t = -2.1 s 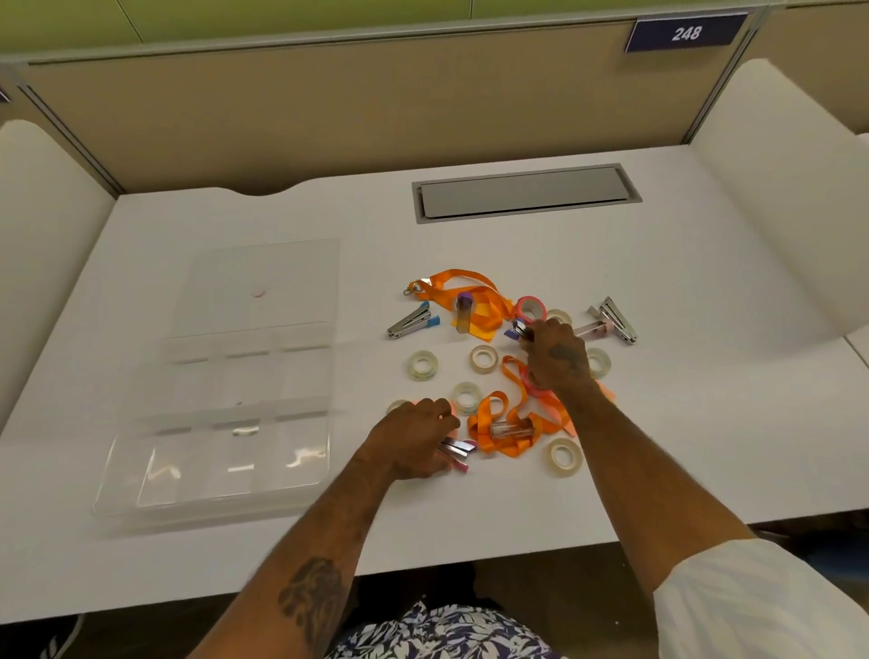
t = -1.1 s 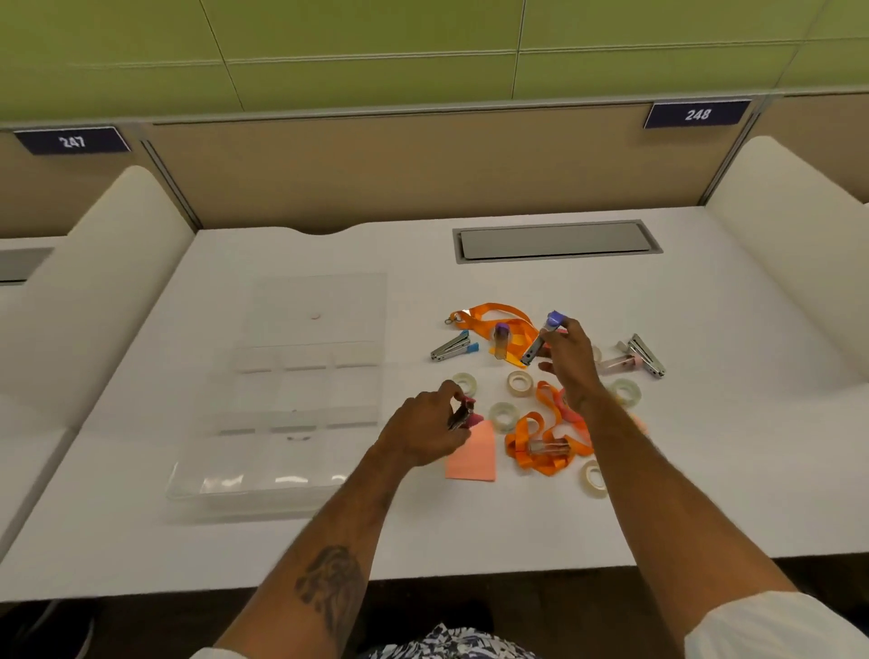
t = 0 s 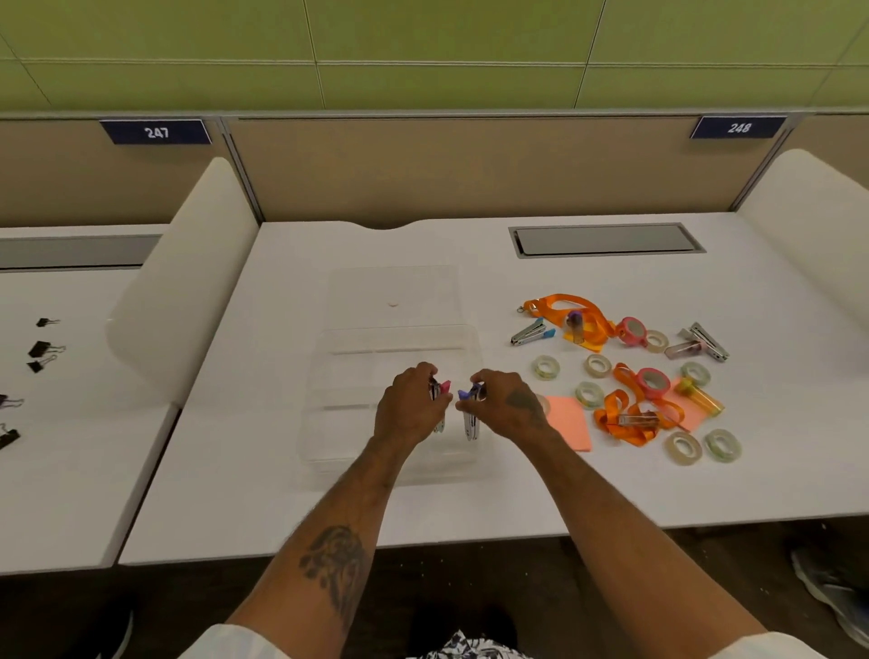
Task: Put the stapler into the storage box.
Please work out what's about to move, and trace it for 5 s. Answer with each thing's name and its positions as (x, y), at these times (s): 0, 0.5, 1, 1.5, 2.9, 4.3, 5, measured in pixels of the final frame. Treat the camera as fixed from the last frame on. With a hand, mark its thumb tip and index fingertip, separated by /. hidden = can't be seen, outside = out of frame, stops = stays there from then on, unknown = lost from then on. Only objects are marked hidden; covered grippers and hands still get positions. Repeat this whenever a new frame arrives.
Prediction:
pink stapler: (440, 404) (443, 425) stops
dark blue stapler: (470, 410) (459, 425) stops
light blue stapler: (532, 333) (532, 333) (532, 333) (532, 333) (532, 333) (533, 298) (444, 342)
white stapler: (705, 341) (705, 341) (705, 341) (705, 341) (705, 341) (664, 287) (509, 337)
left hand: (453, 391)/(433, 369) (452, 402)/(430, 397) (443, 376)/(421, 336) (450, 363)/(429, 314) (578, 333)/(548, 305) (544, 299)/(530, 279) (449, 328)/(449, 312)
right hand: (456, 402)/(475, 382) (476, 369)/(493, 351) (481, 352)/(501, 317) (503, 349)/(526, 315) (718, 372)/(710, 335) (661, 288)/(673, 268) (505, 328)/(512, 311)

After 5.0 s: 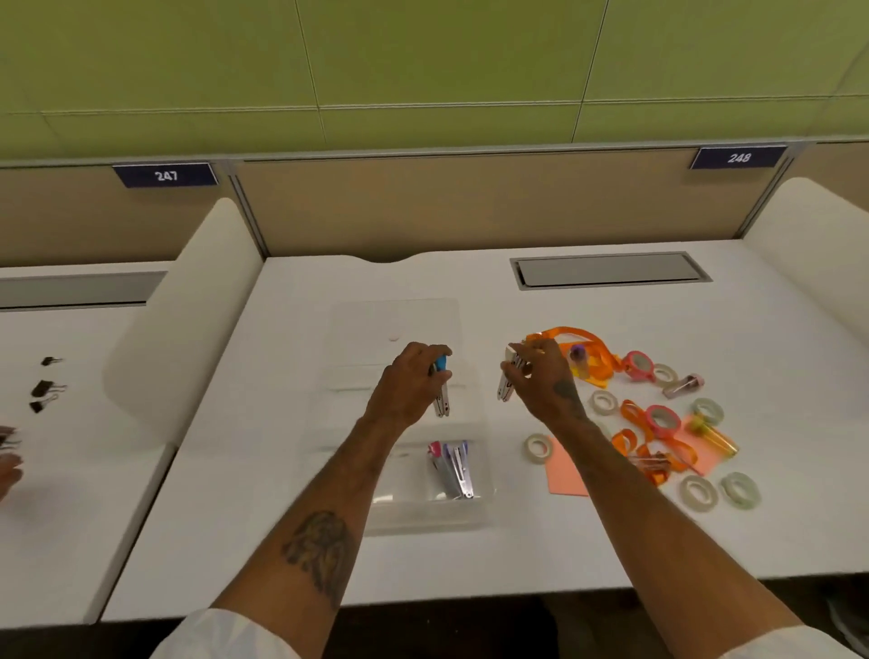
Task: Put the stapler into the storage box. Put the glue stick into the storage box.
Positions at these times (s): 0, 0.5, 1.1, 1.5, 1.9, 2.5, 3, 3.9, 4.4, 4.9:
light blue stapler: (441, 383) (438, 426) (444, 475) (452, 470) stops
white stapler: (509, 376) (468, 440) (473, 465) stops
orange-capped glue stick tube: (650, 463) (650, 463) (650, 463) (650, 463) (650, 463) (650, 463) (650, 463) hidden hidden (555, 363)
yellow glue stick tube: (711, 436) (711, 436) (711, 436) (711, 436) (711, 436) (711, 436) (711, 436) (717, 406) (714, 398) (618, 357)
left hand: (445, 369)/(445, 352) (444, 422)/(440, 397) (452, 435)/(442, 409) (434, 417)/(415, 370) (444, 414)/(423, 362) (551, 421)/(537, 370) (648, 445)/(628, 401) (668, 473)/(670, 438) (663, 441)/(674, 414) (566, 374)/(561, 355)
right hand: (504, 367)/(511, 350) (454, 436)/(466, 423) (491, 390)/(511, 369) (484, 403)/(503, 362) (498, 404)/(520, 363) (605, 413)/(625, 388) (702, 441)/(713, 426) (732, 428)/(725, 387) (721, 417)/(721, 381) (616, 369)/(623, 341)

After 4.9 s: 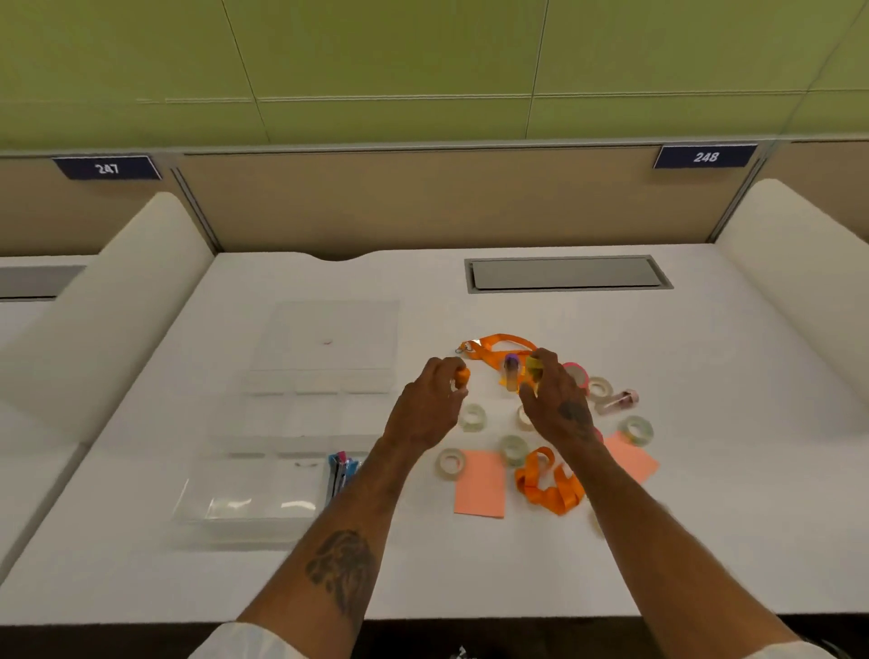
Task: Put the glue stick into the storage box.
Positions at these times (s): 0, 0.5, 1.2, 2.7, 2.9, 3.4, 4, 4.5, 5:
orange-capped glue stick tube: (462, 376) (364, 382) (352, 410) stops
yellow glue stick tube: (534, 371) (417, 362) (385, 391) hidden (380, 414) stops
purple-capped glue stick tube: (511, 371) (511, 371) (511, 371) (511, 371) (511, 371) (513, 368) (516, 365) (517, 364) (489, 344)
pink-capped glue stick tube: (618, 401) (618, 401) (618, 401) (618, 401) (618, 401) (621, 393) (626, 382) (637, 369) (591, 340)
left hand: (465, 389)/(463, 369) (357, 381)/(363, 359) (346, 407)/(344, 391) (429, 392)/(421, 350) (470, 391)/(460, 349) (529, 384)/(515, 347) (535, 372)/(509, 352) (522, 371)/(512, 349) (503, 354)/(492, 334)
right hand: (526, 385)/(538, 354) (406, 376)/(417, 347) (369, 398)/(384, 371) (489, 391)/(519, 364) (531, 392)/(558, 365) (589, 396)/(609, 381) (607, 392)/(632, 369) (636, 367)/(635, 358) (586, 343)/(589, 331)

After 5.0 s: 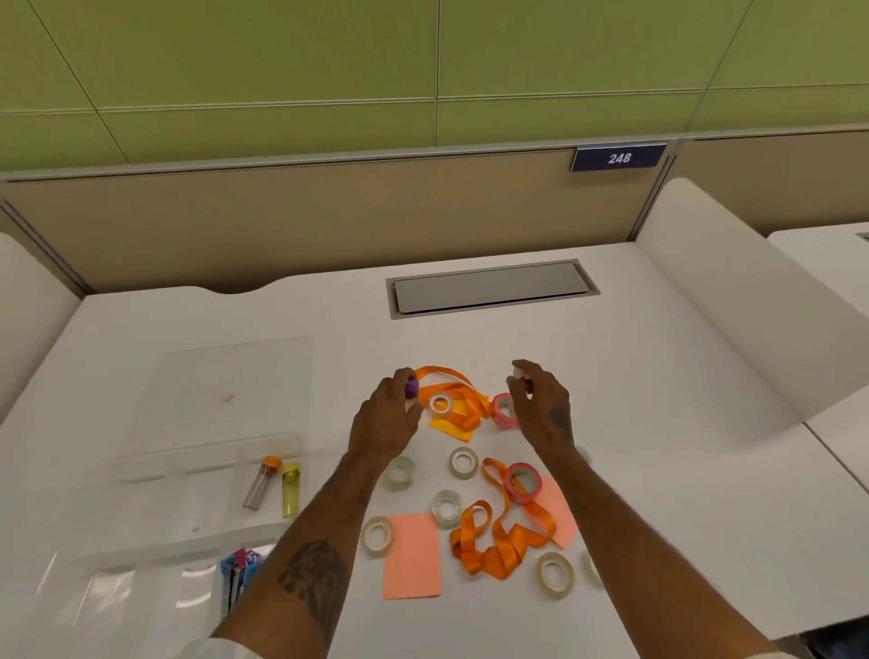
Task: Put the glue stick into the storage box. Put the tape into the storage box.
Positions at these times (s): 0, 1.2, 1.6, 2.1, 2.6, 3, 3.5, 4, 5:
purple-capped glue stick tube: (410, 390) (214, 450) (225, 462) (247, 477) (258, 494) stops
pink-capped glue stick tube: (519, 378) (287, 444) (276, 486) (277, 493) stops
red tape roll: (521, 482) (521, 482) (521, 482) (521, 482) (521, 482) (521, 482) (521, 482) (521, 482) (552, 429)
left hand: (425, 402)/(412, 379) (219, 465)/(206, 436) (231, 482)/(217, 451) (248, 495)/(237, 462) (223, 483)/(204, 424) (254, 498)/(243, 432) (344, 504)/(333, 435) (447, 466)/(427, 408) (509, 432)/(508, 385)
right hand: (514, 379)/(516, 364) (257, 458)/(277, 445) (252, 471)/(274, 456) (290, 444)/(315, 427) (276, 458)/(321, 406) (310, 480)/(358, 430) (404, 494)/(446, 452) (502, 485)/(518, 451) (542, 433)/(553, 408)

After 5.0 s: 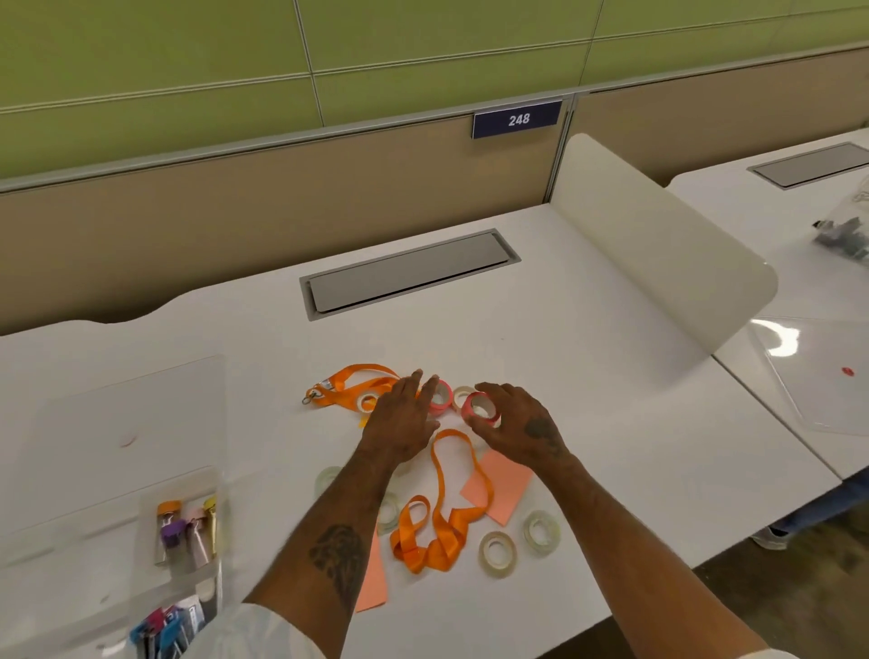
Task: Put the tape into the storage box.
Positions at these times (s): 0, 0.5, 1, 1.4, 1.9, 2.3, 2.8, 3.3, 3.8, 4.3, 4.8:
red tape roll: (439, 397) (447, 401) (429, 383) (385, 405) (252, 471) (125, 560) outside outside stops
red tape roll: (479, 409) (489, 404) (490, 396) (442, 404) (318, 450) (202, 526) (133, 600) (111, 630) (107, 643) stops
left hand: (439, 420)/(432, 372) (438, 415)/(449, 373) (441, 392)/(425, 358) (387, 410)/(379, 382) (247, 503)/(232, 454) (91, 616)/(83, 554) outside outside outside outside outside/(44, 576)
right hand: (469, 416)/(478, 388) (479, 409)/(490, 386) (479, 408)/(491, 376) (433, 424)/(440, 384) (305, 477)/(309, 436) (177, 575)/(178, 522) outside/(91, 601) outside/(57, 627) outside/(44, 596) outside/(84, 574) (134, 634)/(186, 533)

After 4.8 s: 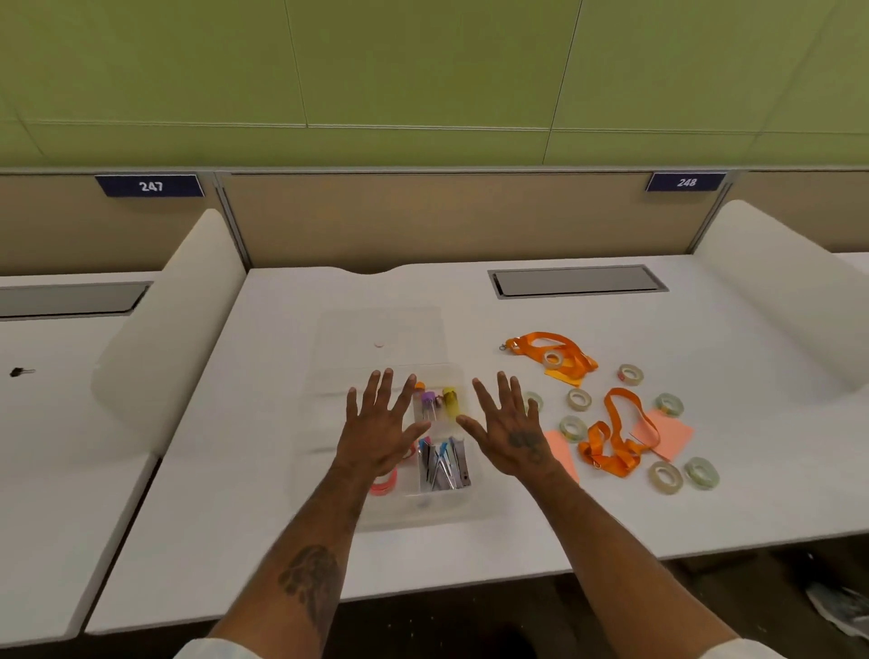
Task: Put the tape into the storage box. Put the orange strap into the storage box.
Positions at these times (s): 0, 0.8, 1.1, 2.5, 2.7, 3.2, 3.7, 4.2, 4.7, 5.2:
orange strap: (616, 440) (616, 440) (616, 440) (600, 364) (562, 360) (443, 361) (392, 367) (396, 362) (388, 389) (378, 404)
left hand: (426, 420)/(408, 375) (583, 413)/(565, 373) (616, 428)/(592, 399) (593, 346)/(593, 347) (556, 329)/(554, 327) (455, 369)/(441, 354) (380, 356)/(377, 342) (367, 360)/(365, 343) (360, 398)/(347, 375) (362, 400)/(348, 379)
right hand: (463, 417)/(480, 378) (609, 414)/(620, 402) (636, 424)/(651, 403) (604, 368)/(591, 362) (555, 344)/(548, 345) (440, 343)/(441, 309) (390, 358)/(380, 356) (386, 348)/(385, 342) (376, 373)/(386, 367) (377, 401)/(377, 377)

